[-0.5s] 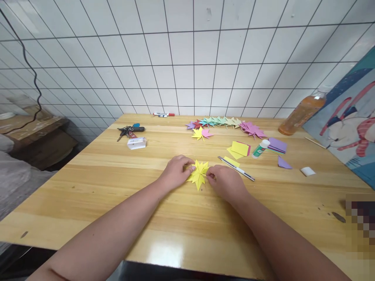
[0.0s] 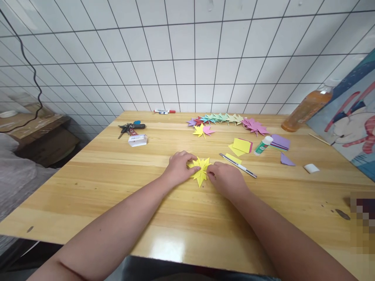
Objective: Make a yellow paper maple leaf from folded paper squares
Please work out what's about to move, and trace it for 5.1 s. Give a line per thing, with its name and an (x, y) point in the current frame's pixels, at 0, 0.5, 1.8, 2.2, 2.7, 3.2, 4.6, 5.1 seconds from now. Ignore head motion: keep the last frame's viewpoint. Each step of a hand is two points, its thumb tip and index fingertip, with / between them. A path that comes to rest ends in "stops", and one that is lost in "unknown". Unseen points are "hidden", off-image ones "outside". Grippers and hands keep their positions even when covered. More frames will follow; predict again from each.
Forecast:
thin yellow paper stem: (204, 172) hidden (206, 178) (206, 178) (206, 176) hidden hidden (207, 182)
left hand: (199, 167)/(197, 160) (198, 168)/(198, 158) (192, 165)/(192, 162) (191, 167)/(200, 159) (196, 175)/(198, 167) (196, 173)/(201, 167) (203, 176)/(205, 173) (200, 178)/(204, 172)
right hand: (212, 172)/(213, 178) (208, 173)/(205, 173) (242, 161)/(241, 162) (241, 156)/(240, 153) (211, 179)/(212, 179) (215, 174)/(210, 176) (213, 177)/(210, 179) (209, 177)/(204, 179)

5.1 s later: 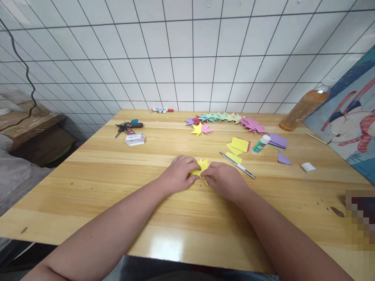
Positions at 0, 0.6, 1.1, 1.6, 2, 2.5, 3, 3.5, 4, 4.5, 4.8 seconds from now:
small yellow paper piece: (233, 158) (233, 158) (233, 158) (233, 158) (235, 149) (200, 169) (201, 169) (201, 169) (202, 168) (205, 167) hidden
left hand: (198, 177)/(202, 171) (197, 177)/(203, 168) (197, 176)/(203, 164) (194, 167)/(199, 163) (191, 156)/(193, 155) (196, 163)/(195, 167) (198, 166)/(194, 167) (194, 166)/(191, 168) (195, 168)/(194, 170) (195, 175)/(202, 179) (191, 181)/(205, 175)
right hand: (207, 176)/(202, 178) (207, 176)/(202, 178) (238, 157)/(234, 158) (243, 159)/(242, 159) (242, 155)/(242, 155) (208, 167)/(206, 155) (206, 167)/(209, 164) (206, 166)/(205, 166) (207, 167)/(205, 167) (206, 167)/(207, 163) (208, 170)/(203, 173)

